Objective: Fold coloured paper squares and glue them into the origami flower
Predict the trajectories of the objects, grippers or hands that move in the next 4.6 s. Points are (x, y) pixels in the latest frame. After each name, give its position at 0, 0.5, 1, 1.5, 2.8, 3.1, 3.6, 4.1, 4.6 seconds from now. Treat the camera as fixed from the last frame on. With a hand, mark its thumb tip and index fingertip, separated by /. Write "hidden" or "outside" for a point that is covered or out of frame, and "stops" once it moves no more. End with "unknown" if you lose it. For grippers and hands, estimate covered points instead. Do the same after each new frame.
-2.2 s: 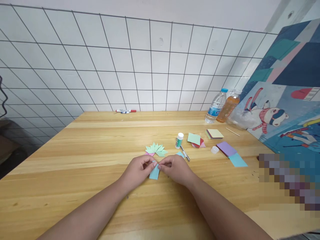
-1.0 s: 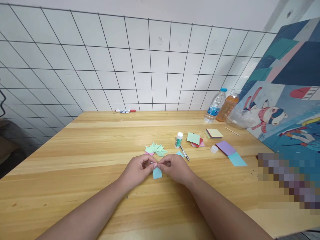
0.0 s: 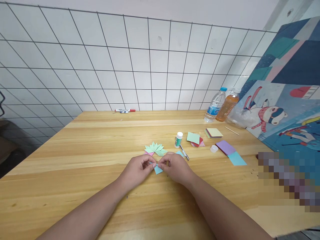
light blue paper strip rolled into a stem: (158, 169) (157, 168) (158, 169) (157, 163) (153, 159) (153, 159) (154, 158) (154, 158) (155, 163)
green and white glue stick: (179, 139) (179, 139) (179, 139) (179, 139) (163, 162) (162, 164) (164, 163) (171, 161) (165, 163)
left hand: (156, 164)/(156, 166) (155, 166)/(155, 169) (157, 169)/(155, 172) (157, 164)/(155, 167) (156, 158)/(157, 158) (156, 158)/(157, 159) (155, 158)/(157, 158) (154, 157)/(157, 156) (158, 164)/(162, 159)
right hand: (160, 165)/(158, 167) (160, 165)/(158, 166) (158, 164)/(160, 167) (176, 147)/(177, 143) (158, 163)/(159, 158) (157, 164)/(158, 160) (158, 162)/(160, 159) (164, 160)/(165, 157) (160, 163)/(160, 161)

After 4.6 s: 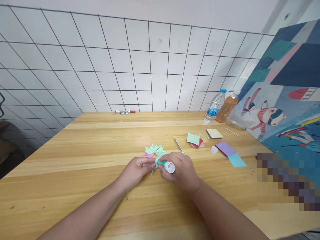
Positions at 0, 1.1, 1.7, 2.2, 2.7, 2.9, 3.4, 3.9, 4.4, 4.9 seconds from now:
light blue paper strip rolled into a stem: (155, 164) (154, 160) (151, 156) (150, 156) (148, 153) (149, 154) (150, 153) (151, 155) (152, 157) (154, 158)
green and white glue stick: (166, 165) (163, 164) (185, 137) (189, 139) stops
left hand: (158, 165)/(162, 161) (156, 159)/(159, 157) (152, 157)/(153, 154) (152, 157)/(153, 157) (149, 155)/(150, 153) (151, 155)/(150, 155) (152, 156)/(152, 156) stops
right hand: (160, 164)/(161, 162) (158, 164)/(159, 161) (187, 138)/(187, 137) (186, 143)/(186, 139) (177, 148)/(180, 138) (153, 167)/(154, 162) (157, 160)/(156, 165) stops

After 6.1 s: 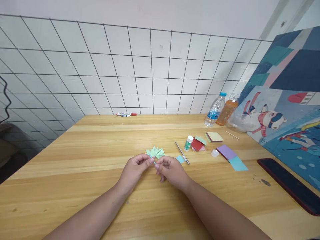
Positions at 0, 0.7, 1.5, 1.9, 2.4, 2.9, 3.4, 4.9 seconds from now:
green and white glue stick: (189, 143) (189, 143) (189, 143) (189, 143) (189, 143) (189, 143) (189, 143) (167, 167)
left hand: (154, 160)/(154, 161) (154, 161)/(156, 163) (154, 163)/(155, 158) (155, 162)/(155, 160) (155, 159)/(154, 159) (154, 160)/(154, 161) (157, 163)/(155, 163) (159, 165)/(158, 163)
right hand: (154, 165)/(157, 167) (155, 164)/(156, 169) (157, 163)/(157, 169) (158, 163)/(157, 167) (158, 163)/(157, 167) (157, 166)/(156, 164) (159, 161)/(158, 163) (165, 168)/(163, 164)

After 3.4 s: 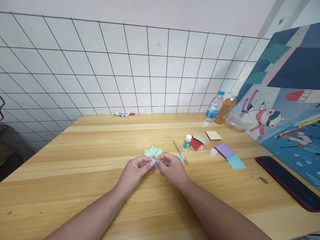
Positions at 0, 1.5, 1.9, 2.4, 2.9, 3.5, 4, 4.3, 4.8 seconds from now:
light blue paper strip rolled into a stem: (155, 163) (155, 166) (154, 168) (151, 162) (149, 160) (149, 160) (148, 164) (149, 165) (150, 166)
green and white glue stick: (187, 142) (166, 166) (167, 165) (180, 143) (196, 135) (199, 137) (194, 138) (188, 141) (186, 141)
left hand: (155, 162)/(154, 163) (157, 164)/(157, 163) (158, 166)/(156, 167) (152, 161)/(152, 157) (150, 159)/(150, 157) (149, 160)/(147, 156) (151, 163)/(150, 156) (153, 165)/(152, 154) (154, 166)/(153, 153)
right hand: (157, 161)/(156, 163) (163, 168)/(161, 164) (164, 164)/(163, 162) (179, 145)/(178, 135) (193, 137)/(196, 133) (193, 138)/(196, 135) (189, 140)/(191, 134) (184, 143)/(186, 137) (185, 144)/(190, 134)

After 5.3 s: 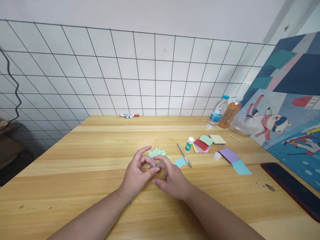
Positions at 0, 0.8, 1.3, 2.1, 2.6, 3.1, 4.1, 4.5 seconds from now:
light blue paper strip rolled into a stem: (154, 165) (165, 156) stops
left hand: (158, 167)/(151, 148) (156, 165)/(159, 152) (157, 167)/(160, 153) (155, 162)/(158, 152) (157, 164)/(160, 153) (157, 164)/(160, 155) (158, 166)/(160, 155) (160, 170)/(162, 162)
right hand: (156, 180)/(154, 160) (169, 157)/(167, 156) (169, 159)/(165, 155) stops

